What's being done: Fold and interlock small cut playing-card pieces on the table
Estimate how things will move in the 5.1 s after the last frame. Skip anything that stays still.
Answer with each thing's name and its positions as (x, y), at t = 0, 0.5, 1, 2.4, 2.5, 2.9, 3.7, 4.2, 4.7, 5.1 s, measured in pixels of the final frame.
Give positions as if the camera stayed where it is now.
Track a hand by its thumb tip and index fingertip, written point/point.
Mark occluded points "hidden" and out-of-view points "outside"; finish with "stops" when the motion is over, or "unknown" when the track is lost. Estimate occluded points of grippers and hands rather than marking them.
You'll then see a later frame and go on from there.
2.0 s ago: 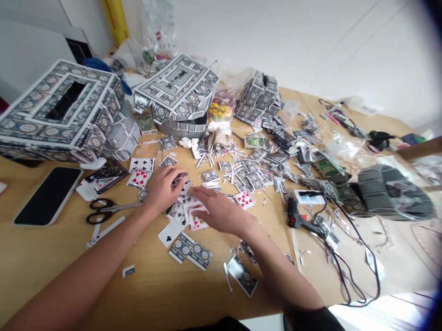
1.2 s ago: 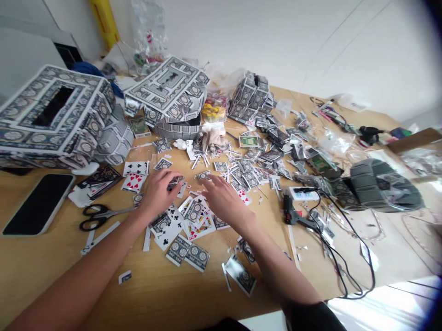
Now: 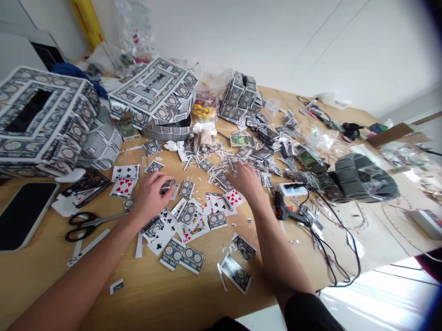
grey patterned card scrap: hidden hidden hidden hidden hidden hidden (218, 171) (219, 168) (224, 169) (228, 167)
right hand: (228, 173)/(231, 167) (211, 170)/(211, 166) (220, 170)/(221, 162) (215, 172)/(210, 165) (205, 177)/(200, 169) (204, 175)/(201, 179) (214, 180)/(213, 170) (218, 173)/(218, 174) (229, 172)/(223, 175) (233, 169)/(224, 171)

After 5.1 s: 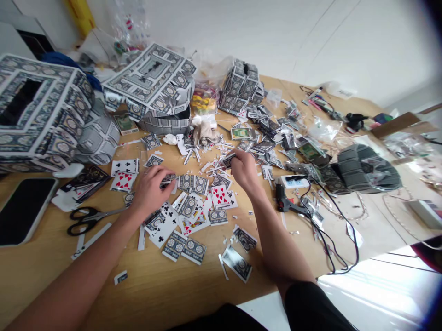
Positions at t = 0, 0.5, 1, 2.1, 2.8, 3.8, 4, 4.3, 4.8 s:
grey patterned-back playing card: (167, 180) (167, 180) (167, 179) (167, 180) (170, 181) (186, 184) (179, 179) stops
small cut patterned card piece: (200, 185) (200, 185) (200, 185) (200, 185) hidden (205, 166) (201, 169) (202, 170) (200, 172)
left hand: (174, 179)/(174, 175) (173, 179)/(174, 175) (174, 179)/(174, 175) (174, 179)/(175, 175) (176, 180)/(177, 176) (178, 181)/(179, 185) (171, 176)/(170, 181) stops
right hand: (234, 161)/(225, 164) (218, 182)/(219, 172) (233, 165)/(233, 158) (211, 202)/(209, 195) (194, 201)/(194, 192) (197, 169)/(198, 160) (194, 175)/(196, 162) (194, 179)/(195, 164) (192, 184)/(193, 165)

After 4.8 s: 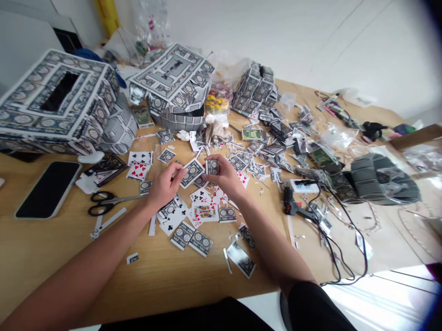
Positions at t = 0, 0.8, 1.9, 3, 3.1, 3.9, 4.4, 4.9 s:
grey patterned-back playing card: (191, 173) (193, 178) (191, 180) (185, 183) (185, 182) (181, 178) (185, 181) (186, 177)
small cut patterned card piece: (212, 167) (209, 170) (205, 169) (199, 174) (201, 173) (202, 178) (203, 181) (205, 176)
left hand: (186, 171)/(183, 173) (191, 175)/(187, 177) (191, 177)/(190, 178) (190, 178)/(188, 182) (191, 176)/(188, 180) (192, 171)/(184, 171) stops
right hand: (204, 178)/(205, 160) (206, 161)/(201, 163) (203, 167)/(200, 170) (195, 181)/(191, 169) (198, 178)/(193, 164) (203, 181)/(197, 171) (205, 181)/(209, 174) (208, 178)/(212, 175)

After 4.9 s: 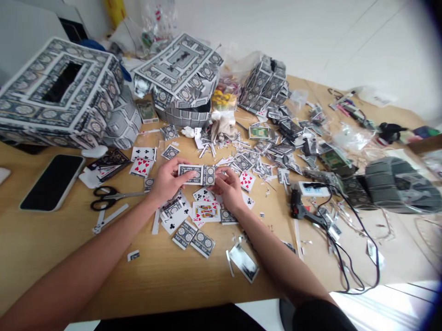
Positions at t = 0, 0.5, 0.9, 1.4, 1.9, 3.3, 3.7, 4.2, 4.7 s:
grey patterned-back playing card: (191, 175) (189, 165) (190, 175) (196, 185) (190, 189) stops
left hand: (196, 172)/(190, 167) (189, 164)/(185, 159) (197, 178)/(202, 165) (208, 198)/(208, 173) (171, 208)/(170, 207) (189, 180)/(188, 177) (198, 188)/(200, 186) (195, 185)/(194, 187) (175, 175)/(171, 176)
right hand: (213, 176)/(217, 174) (215, 168)/(217, 173) (212, 172)/(215, 176) (201, 188)/(208, 180) (205, 184)/(205, 173) (198, 190)/(198, 175) (203, 185)/(198, 183) (198, 187)/(197, 184) (217, 172)/(217, 174)

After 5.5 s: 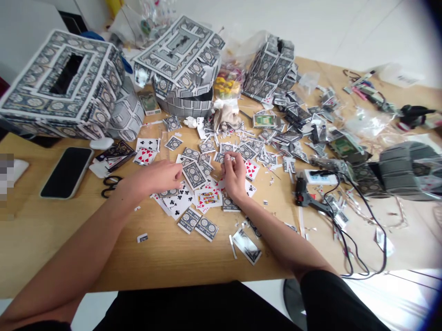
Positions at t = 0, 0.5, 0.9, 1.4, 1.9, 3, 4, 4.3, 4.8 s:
grey patterned-back playing card: (194, 176) (194, 176) (191, 173) (208, 159) (212, 155) stops
small cut patterned card piece: hidden hidden hidden hidden hidden hidden (258, 139) (260, 137) (272, 135)
left hand: (179, 184)/(176, 182) (155, 167)/(159, 164) (147, 159)/(157, 159) (175, 171)/(183, 160) (195, 179)/(204, 177) (214, 210)/(226, 196) (231, 240)/(243, 229) (229, 236)/(228, 236) (220, 216)/(226, 213)
right hand: (226, 155)/(224, 158) (224, 156)/(221, 160) (201, 179)/(193, 177) (217, 163)/(212, 161) (244, 147)/(242, 161) (256, 139)/(252, 157) (250, 141)/(252, 146) (254, 139)/(255, 145) (262, 138)/(267, 144)

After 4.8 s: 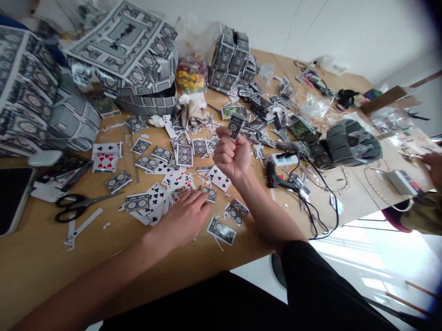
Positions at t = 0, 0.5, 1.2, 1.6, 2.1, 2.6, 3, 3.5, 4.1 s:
small cut patterned card piece: (235, 126) (229, 126) (186, 156) (192, 158) (189, 163) (185, 165) (184, 165) (183, 165) (187, 161)
small cut patterned card piece: (237, 211) (213, 190) (175, 156) (158, 159) (156, 162) (161, 163) (160, 164) (161, 164) (170, 164)
left hand: (201, 213)/(206, 209) (238, 210)/(239, 210) (174, 159)/(173, 154) (169, 159)/(163, 161) (166, 161)/(161, 163) (170, 161)/(168, 157) (169, 162)/(166, 159) (170, 163)/(168, 161) (175, 170)/(177, 159)
right hand: (227, 131)/(232, 135) (226, 130)/(227, 135) (187, 154)/(189, 156) (182, 160)/(193, 157) (179, 164)/(189, 163) (178, 167)/(179, 164) (177, 168)/(181, 165) (177, 169)/(181, 166) (181, 163)/(183, 162)

